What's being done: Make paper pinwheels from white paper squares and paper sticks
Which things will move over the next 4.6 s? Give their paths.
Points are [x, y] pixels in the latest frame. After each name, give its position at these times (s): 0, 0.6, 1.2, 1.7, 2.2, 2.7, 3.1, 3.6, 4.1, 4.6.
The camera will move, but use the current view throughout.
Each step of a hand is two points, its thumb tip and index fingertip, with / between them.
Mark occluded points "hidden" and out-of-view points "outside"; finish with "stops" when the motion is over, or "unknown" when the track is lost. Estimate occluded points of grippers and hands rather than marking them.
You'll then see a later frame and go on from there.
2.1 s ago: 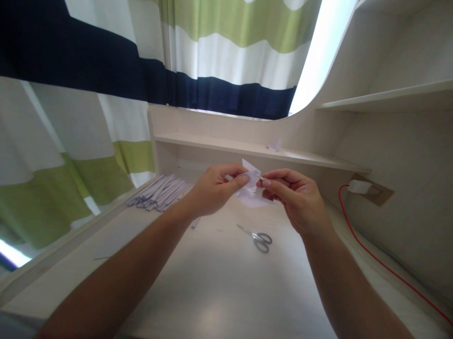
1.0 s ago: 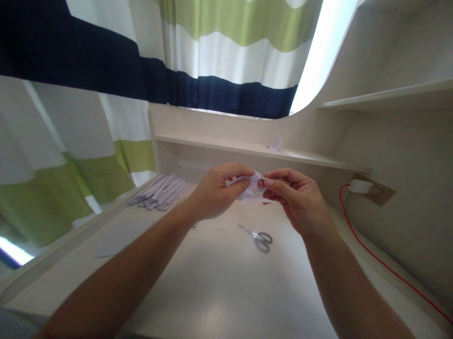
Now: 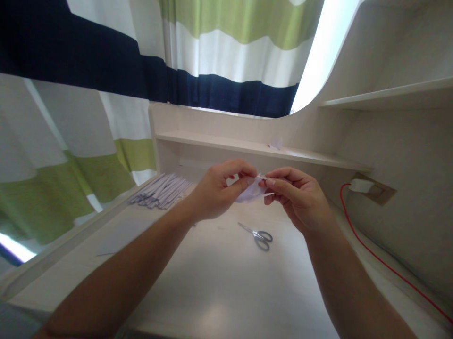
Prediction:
white paper pinwheel: [253, 187] [253, 187] [253, 190] [252, 194] [250, 196] [250, 196] [252, 188] [254, 182] [248, 198] [246, 187]
left hand: [252, 179]/[256, 180] [255, 179]/[256, 180] [257, 179]/[255, 183] [256, 182]/[256, 188] [255, 186]/[254, 187] [252, 186]/[249, 184] [249, 176]/[246, 159] [249, 170]/[246, 168] [251, 189]/[249, 191] [242, 159]/[240, 158]
right hand: [265, 181]/[268, 179] [266, 181]/[270, 178] [264, 183]/[267, 181] [263, 186]/[265, 184] [261, 192]/[261, 184] [257, 197]/[255, 186] [265, 185]/[265, 177] [269, 179]/[271, 172] [258, 202]/[252, 187] [259, 195]/[260, 190]

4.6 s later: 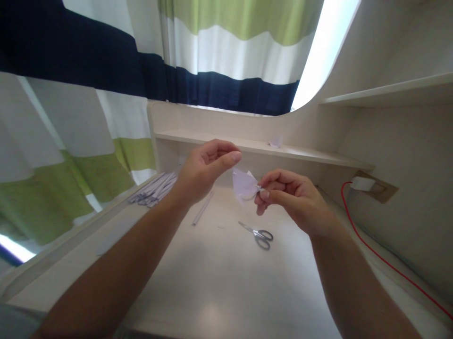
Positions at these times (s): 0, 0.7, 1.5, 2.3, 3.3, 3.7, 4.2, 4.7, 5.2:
white paper pinwheel: [246, 186] [249, 176] [256, 173] [259, 171] [260, 174] stops
left hand: [243, 157]/[240, 157] [242, 169]/[243, 169] [256, 179]/[256, 183] [248, 175]/[254, 174] [250, 180]/[256, 177] [252, 182]/[257, 178] [250, 185]/[255, 183] stops
right hand: [259, 194]/[260, 189] [257, 187]/[260, 181] [261, 184]/[265, 180] [260, 185]/[265, 180] [259, 189]/[260, 185] [259, 189]/[260, 186] [259, 191]/[258, 188] stops

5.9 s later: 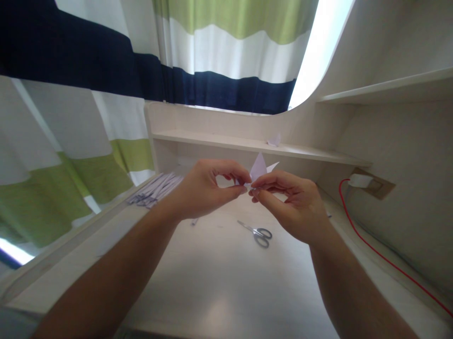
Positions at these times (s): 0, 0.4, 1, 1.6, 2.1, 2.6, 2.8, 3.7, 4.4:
white paper pinwheel: [256, 174] [257, 174] [256, 174] [256, 173] [256, 174] [256, 176] [256, 176] [251, 185] [249, 194]
left hand: [245, 188]/[251, 185] [244, 187]/[256, 183] [244, 185]/[251, 182] [245, 184]/[251, 182] [247, 186]/[251, 185] [248, 188]/[253, 185] [252, 189]/[253, 182] [250, 182]/[248, 185] [257, 185]/[252, 189]
right hand: [256, 192]/[252, 190] [255, 190]/[252, 188] [256, 190]/[253, 187] [256, 190]/[253, 187] [258, 190]/[252, 188] [256, 191]/[255, 190] [258, 191]/[259, 190] [262, 185]/[262, 184] [261, 190]/[261, 188]

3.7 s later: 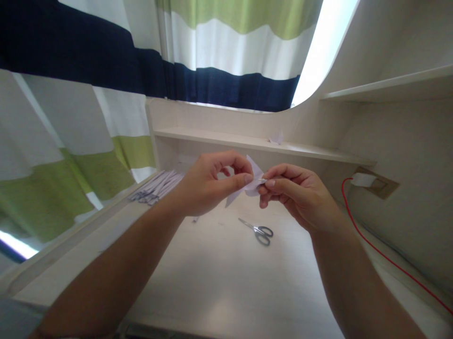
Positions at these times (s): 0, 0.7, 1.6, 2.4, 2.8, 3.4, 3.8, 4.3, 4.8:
white paper pinwheel: [253, 182] [252, 190] [251, 193] [251, 197] [250, 199] [263, 169] [264, 166] [262, 169] [259, 153]
left hand: [253, 179]/[251, 182] [260, 182]/[255, 186] [257, 185]/[248, 183] [255, 188]/[252, 190] [258, 190]/[253, 190] [253, 178]/[253, 168] [260, 177]/[252, 167] [257, 174]/[255, 169] [248, 164]/[247, 155]
right hand: [265, 182]/[265, 181] [264, 187]/[264, 185] [262, 187]/[261, 183] [262, 194]/[252, 190] [265, 196]/[258, 194] [288, 171]/[285, 167] [283, 168]/[281, 163] [272, 174]/[268, 171] [270, 176]/[262, 171]

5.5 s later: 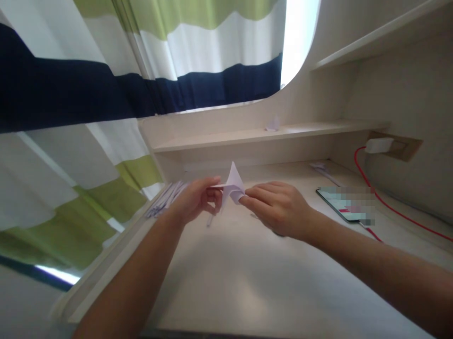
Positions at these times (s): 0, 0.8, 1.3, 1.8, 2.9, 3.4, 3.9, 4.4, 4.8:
white paper pinwheel: [233, 187] [247, 222] [247, 226] [251, 229] [252, 229] [255, 233] stops
left hand: [222, 177]/[222, 194] [248, 220]/[248, 226] [249, 221]/[249, 226] [253, 223]/[254, 231] [247, 223]/[249, 228] [259, 233]/[254, 232] [258, 237]/[259, 232] [257, 234]/[254, 231] [256, 235]/[254, 232]
right hand: [249, 206]/[241, 207] [264, 227]/[259, 224] [264, 226]/[261, 228] [266, 233]/[261, 237] [265, 233]/[263, 235] [264, 231]/[263, 234] [263, 237]/[262, 238] [263, 237]/[261, 234] [263, 233]/[261, 232]

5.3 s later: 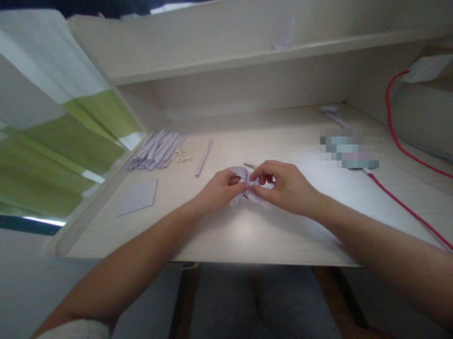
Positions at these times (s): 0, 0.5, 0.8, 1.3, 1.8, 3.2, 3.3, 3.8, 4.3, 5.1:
white paper pinwheel: [247, 184] [246, 184] [246, 181] [248, 174] [239, 146] outside outside outside hidden hidden
left hand: [254, 186]/[253, 184] [254, 192]/[255, 186] [254, 195]/[252, 187] [254, 195]/[245, 175] [244, 156]/[244, 155] outside outside outside outside [275, 2]/outside
right hand: [254, 186]/[253, 183] [254, 187]/[255, 187] [255, 184]/[257, 186] [258, 179]/[258, 180] [252, 153]/[255, 153] unknown

